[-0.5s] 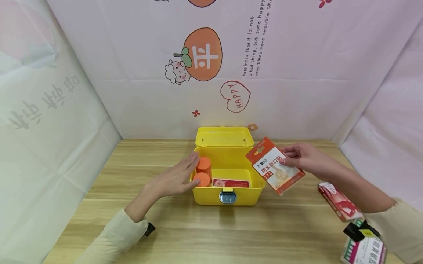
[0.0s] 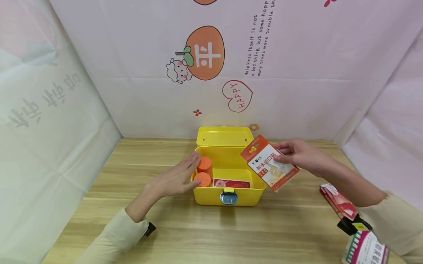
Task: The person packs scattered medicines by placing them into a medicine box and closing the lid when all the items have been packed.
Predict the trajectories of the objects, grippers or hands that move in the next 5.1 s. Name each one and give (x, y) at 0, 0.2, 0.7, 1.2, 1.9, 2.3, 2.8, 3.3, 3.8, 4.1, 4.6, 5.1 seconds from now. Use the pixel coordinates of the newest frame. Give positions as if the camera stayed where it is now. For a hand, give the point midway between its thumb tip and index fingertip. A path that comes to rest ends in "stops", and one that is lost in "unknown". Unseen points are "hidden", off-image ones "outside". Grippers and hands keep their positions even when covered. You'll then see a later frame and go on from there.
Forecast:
orange and white bandage box: (270, 163) (267, 161) (259, 159) (251, 161) (243, 163) (241, 165) (238, 169) (235, 175) (233, 178) (232, 180) stops
right hand: (274, 154) (272, 152) (264, 152) (255, 153) (249, 156) (245, 159) (242, 162) (239, 167) (236, 173) (236, 175) (236, 178) (236, 181)

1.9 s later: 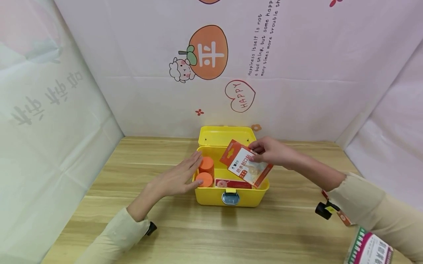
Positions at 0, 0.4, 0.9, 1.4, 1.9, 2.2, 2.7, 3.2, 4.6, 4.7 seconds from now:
orange and white bandage box: (246, 164) (243, 165) (240, 170) (237, 175) (235, 178) (234, 180) (234, 181) stops
right hand: (251, 157) (248, 160) (244, 162) (241, 168) (239, 174) (238, 176) (238, 179) (237, 181) (267, 177) (268, 177)

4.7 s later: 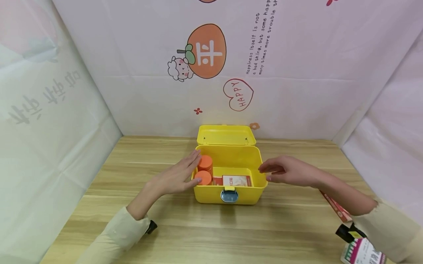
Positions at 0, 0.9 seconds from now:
right hand: (266, 175) (294, 176)

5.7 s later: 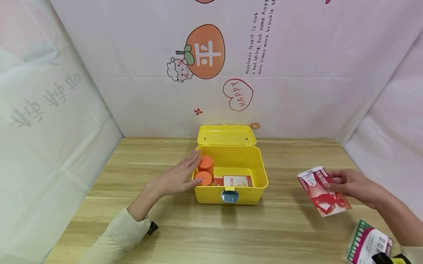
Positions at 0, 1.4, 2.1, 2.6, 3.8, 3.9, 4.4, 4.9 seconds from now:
red medicine box: hidden (301, 188) (290, 185) (283, 181) (260, 169) (258, 167) (249, 164) (243, 167)

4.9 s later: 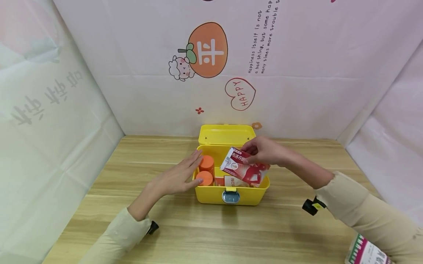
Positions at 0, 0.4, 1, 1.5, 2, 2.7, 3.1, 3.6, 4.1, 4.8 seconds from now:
red medicine box: (245, 167) (243, 173) (240, 179) stops
right hand: (245, 159) (241, 167) (238, 176) (236, 178) (236, 177) (237, 178) (245, 172) (263, 176) (286, 181) (329, 189)

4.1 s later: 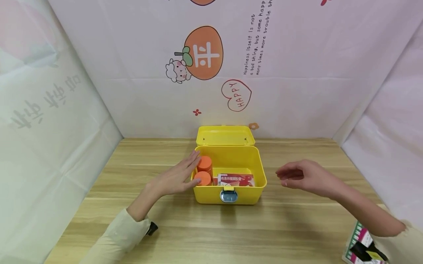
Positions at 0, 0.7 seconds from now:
right hand: (281, 179) (323, 186)

